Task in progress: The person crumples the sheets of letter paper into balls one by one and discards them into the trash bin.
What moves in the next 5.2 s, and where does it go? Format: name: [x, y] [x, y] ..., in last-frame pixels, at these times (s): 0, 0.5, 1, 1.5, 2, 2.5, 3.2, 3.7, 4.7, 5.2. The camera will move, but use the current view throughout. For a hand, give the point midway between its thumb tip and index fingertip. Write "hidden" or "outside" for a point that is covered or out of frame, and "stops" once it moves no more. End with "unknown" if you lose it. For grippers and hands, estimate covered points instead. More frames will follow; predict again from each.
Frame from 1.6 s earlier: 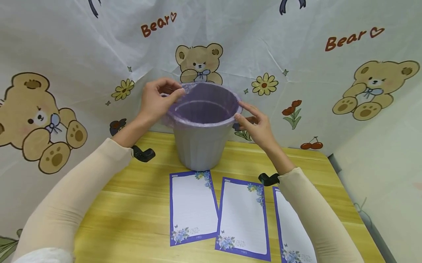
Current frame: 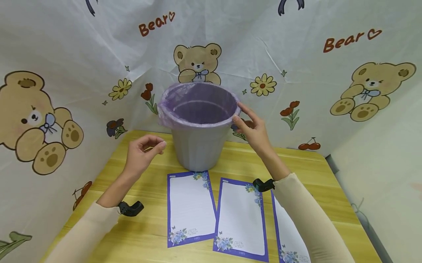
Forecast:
purple-bordered floral letter paper: [191, 208] [191, 208] [191, 208] [191, 208] [191, 208] [192, 209] [189, 209] [189, 210] [196, 201] [200, 204]
purple-bordered floral letter paper: [241, 218] [241, 218] [241, 218] [241, 218] [241, 218] [241, 218] [241, 218] [241, 218] [244, 219] [250, 221]
left hand: [166, 143] [169, 160] [174, 176] [177, 187] [177, 194] [179, 203] [178, 207] [179, 207] [184, 198] [189, 191]
right hand: [240, 111] [240, 115] [237, 135] [224, 168] [216, 190] [210, 199] [209, 203] [209, 203] [211, 189] [219, 187]

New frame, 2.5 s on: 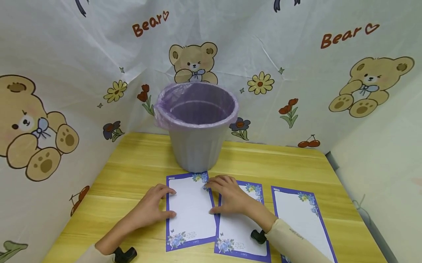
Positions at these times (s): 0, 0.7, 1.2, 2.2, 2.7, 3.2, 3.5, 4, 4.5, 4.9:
purple-bordered floral letter paper: [191, 210] [189, 211] [188, 212] [195, 203] [199, 206] [204, 206] [214, 207] [214, 209] [209, 208] [209, 212]
purple-bordered floral letter paper: [242, 220] [242, 220] [242, 220] [244, 220] [250, 222] stops
left hand: [178, 205] [177, 209] [178, 209] [183, 199] [187, 193] [192, 193] [202, 199] [213, 202] [209, 195] [210, 196]
right hand: [209, 200] [208, 204] [208, 204] [210, 190] [218, 188] [230, 194] [234, 196] [225, 198] [215, 206] [218, 201]

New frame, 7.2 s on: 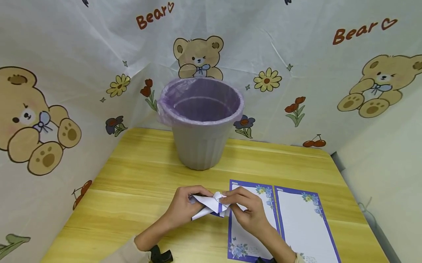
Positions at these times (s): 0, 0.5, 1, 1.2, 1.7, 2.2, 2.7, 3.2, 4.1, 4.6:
purple-bordered floral letter paper: [212, 205] [207, 203] [209, 207] [211, 209] [217, 198] [220, 200] [219, 208] [221, 207] [217, 205] [217, 205]
left hand: [214, 200] [209, 197] [212, 203] [214, 205] [209, 195] [213, 203] [220, 209] [222, 206] [216, 205] [215, 208]
right hand: [229, 202] [220, 210] [222, 209] [225, 208] [239, 197] [233, 199] [226, 206] [227, 204] [221, 205] [218, 208]

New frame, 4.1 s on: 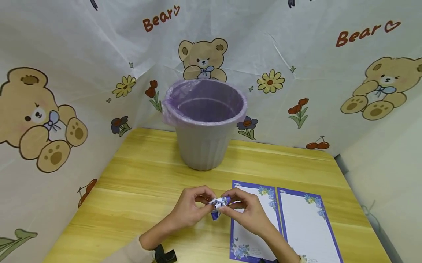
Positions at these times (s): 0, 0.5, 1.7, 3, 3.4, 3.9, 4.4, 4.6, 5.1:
purple-bordered floral letter paper: [220, 205] [220, 205] [218, 205] [213, 208] [213, 214] [213, 216] [211, 216] stops
left hand: [219, 205] [218, 208] [217, 201] [216, 209] [215, 216] [212, 222] stops
right hand: [224, 205] [221, 208] [227, 209] [223, 218] [221, 221] [217, 219] stops

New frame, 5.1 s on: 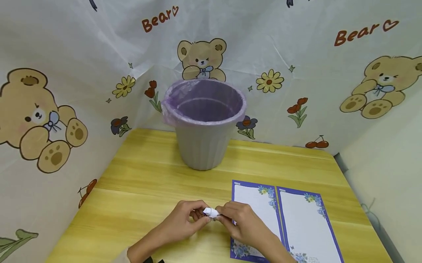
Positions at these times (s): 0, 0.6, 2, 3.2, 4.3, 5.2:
purple-bordered floral letter paper: [211, 213] [216, 211] [210, 205] [202, 202] [200, 208] [202, 211]
left hand: [214, 220] [217, 213] [209, 206] [200, 203] [199, 209] [199, 211]
right hand: [218, 218] [221, 215] [228, 196] [250, 148] [259, 116] [247, 100]

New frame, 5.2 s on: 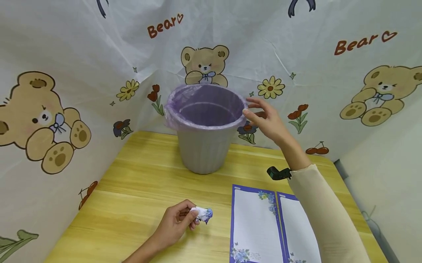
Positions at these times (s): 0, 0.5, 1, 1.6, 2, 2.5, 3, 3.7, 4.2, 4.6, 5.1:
purple-bordered floral letter paper: [202, 215] [202, 214] [200, 212] [195, 192] [193, 185] [187, 168] [186, 158] [181, 131] [188, 108] [197, 96] [200, 96]
left hand: [200, 215] [200, 214] [198, 212] [193, 194] [191, 186] [184, 171] [182, 160] [177, 132] [183, 108] [193, 95] [198, 94]

